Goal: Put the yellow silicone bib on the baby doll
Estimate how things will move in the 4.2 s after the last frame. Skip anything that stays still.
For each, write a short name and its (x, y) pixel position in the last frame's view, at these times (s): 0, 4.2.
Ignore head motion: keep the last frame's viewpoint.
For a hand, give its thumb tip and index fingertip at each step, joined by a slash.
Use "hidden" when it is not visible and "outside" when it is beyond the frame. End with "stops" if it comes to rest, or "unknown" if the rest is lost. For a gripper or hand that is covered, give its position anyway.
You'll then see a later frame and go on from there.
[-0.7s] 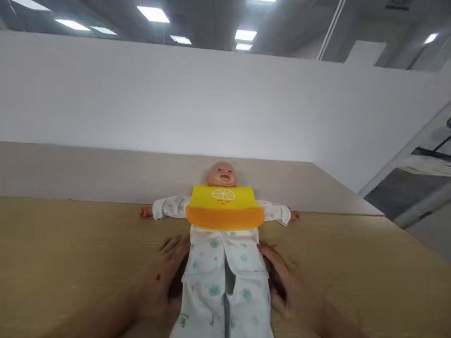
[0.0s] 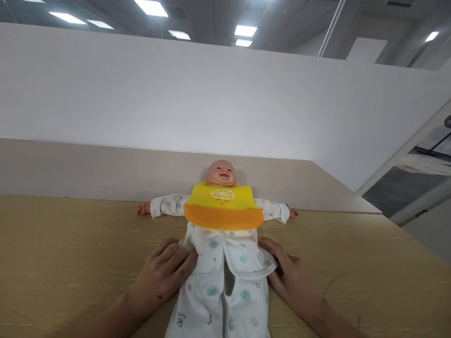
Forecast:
right hand: (268, 264)/(260, 244) (266, 193)/(263, 187)

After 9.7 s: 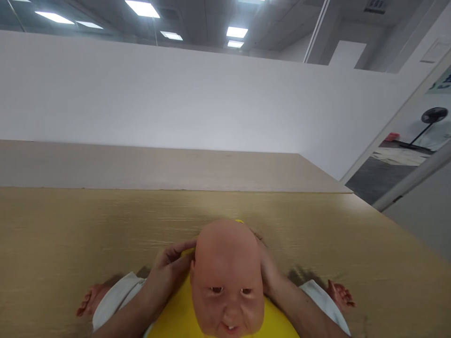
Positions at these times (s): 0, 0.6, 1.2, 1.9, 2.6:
baby doll in white pajamas: (228, 291) (225, 279) (224, 273) stops
yellow silicone bib: (183, 323) (218, 329) stops
left hand: (203, 256)/(210, 242) (195, 254)/(211, 247) stops

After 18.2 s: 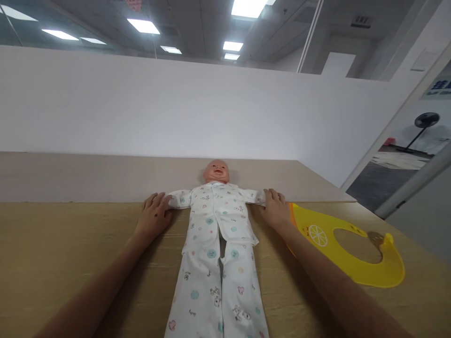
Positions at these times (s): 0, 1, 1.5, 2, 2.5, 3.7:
yellow silicone bib: (331, 244) (331, 244) (331, 244) (331, 244) (337, 253) (337, 254)
left hand: (165, 211)/(170, 198) (166, 206)/(172, 197) (168, 211)/(173, 201) (169, 212)/(175, 203) stops
right hand: (263, 207)/(264, 193) (266, 209)/(265, 196) (271, 212)/(268, 197) (277, 215)/(277, 200) (295, 235)/(289, 218) (389, 267)/(397, 275)

